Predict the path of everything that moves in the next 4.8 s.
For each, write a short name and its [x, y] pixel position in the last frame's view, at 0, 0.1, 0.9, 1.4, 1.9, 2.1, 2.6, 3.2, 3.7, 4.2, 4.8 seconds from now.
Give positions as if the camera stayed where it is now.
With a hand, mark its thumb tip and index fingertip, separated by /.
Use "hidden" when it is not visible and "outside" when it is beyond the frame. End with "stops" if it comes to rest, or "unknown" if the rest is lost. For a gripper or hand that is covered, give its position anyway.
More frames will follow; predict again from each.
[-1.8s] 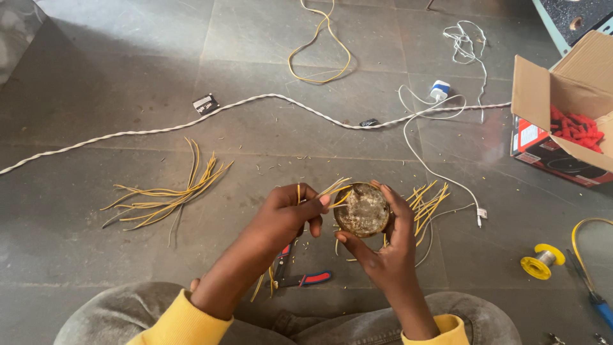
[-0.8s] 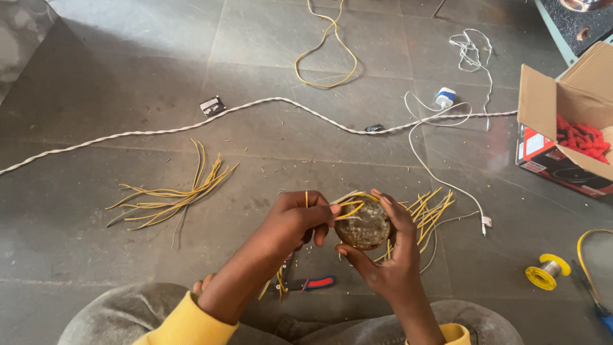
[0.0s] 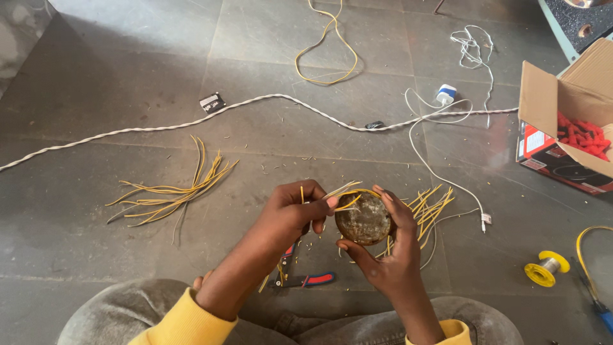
round yellow flux tin: [363, 218] [363, 218] [366, 215] [393, 207] [409, 205] [418, 198] [398, 211] [393, 214] [392, 217] [388, 219] [383, 220]
bunch of yellow and white wires: [306, 215] [307, 215] [319, 219] [310, 213] [312, 222] [314, 219] [313, 225] [308, 219] [310, 219] [308, 220] [306, 223]
left hand: [336, 201]/[327, 215] [337, 202]/[328, 216] [347, 211]/[345, 220] [342, 211]/[333, 221] [346, 228]/[337, 226] [348, 222]/[336, 230] [347, 215]/[330, 240] [339, 208]/[320, 234] [342, 212]/[319, 234] [339, 210]/[318, 234] [340, 212]/[319, 226]
right hand: [339, 244]/[388, 196] [338, 244]/[386, 196] [341, 240]/[391, 193] [397, 229]/[403, 183] [432, 218]/[413, 183] [407, 219]/[435, 178] [367, 238]/[429, 194] [362, 244]/[422, 200] [361, 247]/[422, 201] [358, 246]/[416, 205] [355, 246]/[410, 205]

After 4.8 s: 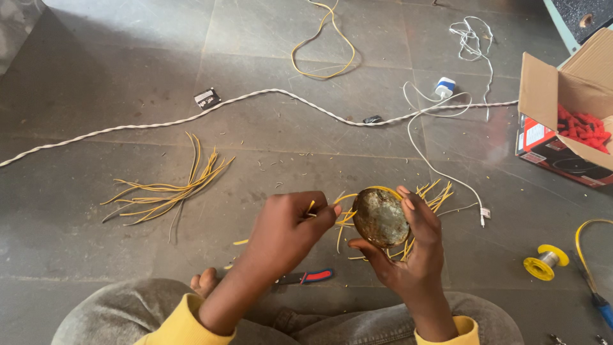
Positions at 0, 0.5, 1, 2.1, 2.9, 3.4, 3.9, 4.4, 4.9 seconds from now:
bunch of yellow and white wires: [302, 220] [281, 227] [268, 230] [299, 237] [300, 235] [300, 230] [295, 224] [300, 233] [295, 242]
left hand: [336, 209]/[316, 223] [333, 222]/[319, 227] [331, 239]/[317, 235] [346, 246]/[324, 245] [338, 233]/[314, 244] [335, 223]/[313, 236] [328, 216]/[309, 224] [335, 221]/[315, 246] [323, 210]/[300, 236]
right hand: [352, 243]/[408, 202] [348, 243]/[401, 202] [346, 244]/[397, 202] [358, 242]/[417, 202] [353, 250]/[411, 211] [349, 251]/[405, 213] [348, 255]/[407, 214] [353, 257]/[416, 215] [359, 254]/[426, 208]

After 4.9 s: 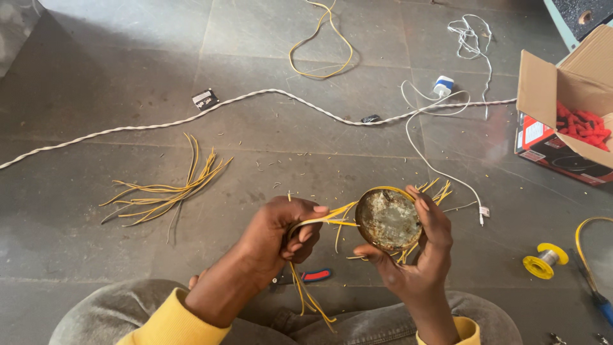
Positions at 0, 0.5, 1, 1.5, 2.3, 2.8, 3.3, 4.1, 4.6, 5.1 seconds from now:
round yellow flux tin: [388, 219] [382, 222] [384, 222] [386, 225] [394, 229] [391, 227] [398, 219] [404, 203] [388, 208] [377, 210]
bunch of yellow and white wires: [292, 240] [295, 243] [293, 241] [293, 241] [306, 253] [306, 257] [307, 258] [305, 228] [312, 218] [313, 226]
left hand: [320, 208]/[298, 233] [331, 212]/[310, 238] [327, 211]/[306, 235] [328, 208]/[304, 234] [337, 226]/[312, 251] [342, 237]/[316, 259] [340, 237]/[314, 260] [314, 204]/[331, 198] [306, 184]/[328, 208] [332, 195]/[329, 208]
right hand: [356, 252]/[422, 205] [351, 255]/[417, 206] [352, 257]/[418, 207] [375, 274]/[415, 197] [414, 278]/[407, 194] [403, 275]/[408, 191] [409, 261]/[416, 188] [371, 233]/[437, 189] [358, 242]/[421, 193] [350, 245]/[407, 192]

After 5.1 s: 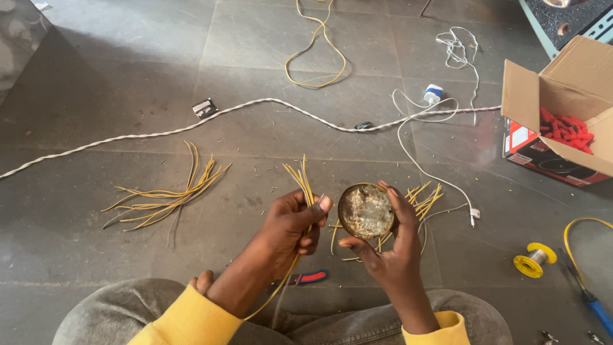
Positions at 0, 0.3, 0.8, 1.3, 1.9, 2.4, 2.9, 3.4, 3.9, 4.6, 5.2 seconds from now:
round yellow flux tin: [366, 211] [364, 212] [358, 213] [350, 214] [351, 215] [350, 218] [349, 218] [352, 218] [351, 220] stops
bunch of yellow and white wires: [306, 228] [306, 232] [301, 221] [299, 221] [297, 221] [296, 220] [297, 217] [310, 219] [304, 217] stops
left hand: [323, 198]/[321, 211] [317, 198]/[322, 207] [328, 212]/[318, 223] [323, 211]/[313, 225] [323, 209]/[311, 220] [324, 207]/[312, 217] [327, 203]/[317, 208] [327, 217]/[327, 225] [318, 216]/[316, 228] [317, 213]/[315, 226] [314, 207]/[315, 221]
right hand: [342, 245]/[394, 193] [340, 244]/[391, 192] [333, 243]/[381, 196] [327, 244]/[370, 199] [328, 245]/[371, 199] [327, 246]/[368, 204] [326, 248]/[367, 204] [329, 247]/[371, 203] [328, 248]/[370, 207] [329, 250]/[370, 207] [325, 253]/[367, 211]

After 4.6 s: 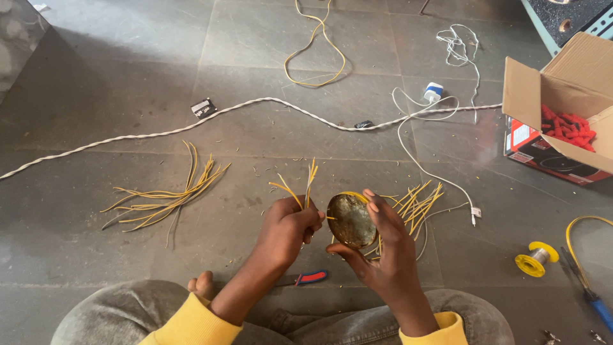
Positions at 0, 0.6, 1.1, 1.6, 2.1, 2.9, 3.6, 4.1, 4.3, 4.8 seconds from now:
round yellow flux tin: [351, 219] [349, 221] [349, 221] [347, 221] [344, 219] [363, 212] [371, 209] [372, 225] [383, 224] [387, 215]
bunch of yellow and white wires: [304, 217] [301, 215] [302, 214] [304, 214] [307, 215] [305, 213] [309, 215] [283, 202] stops
left hand: [317, 212]/[315, 225] [315, 206]/[316, 220] [324, 205]/[322, 213] [329, 207]/[324, 211] [331, 211]/[329, 215] [328, 208]/[325, 210] [335, 211]/[325, 215] [306, 200]/[304, 191] [301, 207]/[305, 189] [302, 207]/[307, 192]
right hand: [329, 249]/[371, 205] [326, 252]/[368, 210] [326, 250]/[367, 208] [326, 248]/[358, 210] [326, 244]/[355, 207] [338, 240]/[386, 197] [343, 238]/[396, 193] [411, 241]/[372, 201] [436, 218]/[364, 210] [438, 206]/[368, 211]

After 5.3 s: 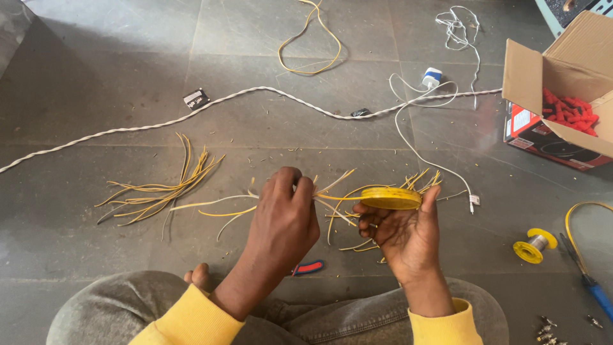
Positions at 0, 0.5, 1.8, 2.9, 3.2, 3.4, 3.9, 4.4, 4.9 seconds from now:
round yellow flux tin: [391, 198] [376, 209] [374, 199] [383, 195] [499, 175] [525, 187] [515, 177] [468, 169] [336, 184]
bunch of yellow and white wires: [285, 197] [283, 198] [168, 155] [165, 181] [165, 187] hidden hidden hidden hidden
small bunch of yellow wires: hidden hidden hidden hidden hidden hidden [397, 193] [395, 134] [289, 190]
left hand: [307, 200]/[308, 186] [304, 201]/[306, 187] [206, 141]/[209, 138] [185, 156]/[176, 148] [273, 145]/[270, 133] [368, 184]/[360, 177] [395, 190]/[394, 184] [404, 140]/[402, 130] [309, 177]/[304, 185]
right hand: [442, 190]/[371, 196] [421, 187]/[362, 209] [406, 182]/[362, 200] [421, 179]/[373, 189] [523, 187]/[503, 179] [554, 197]/[528, 185] [546, 185]/[514, 176] [474, 177]/[484, 169] [316, 204]/[357, 167]

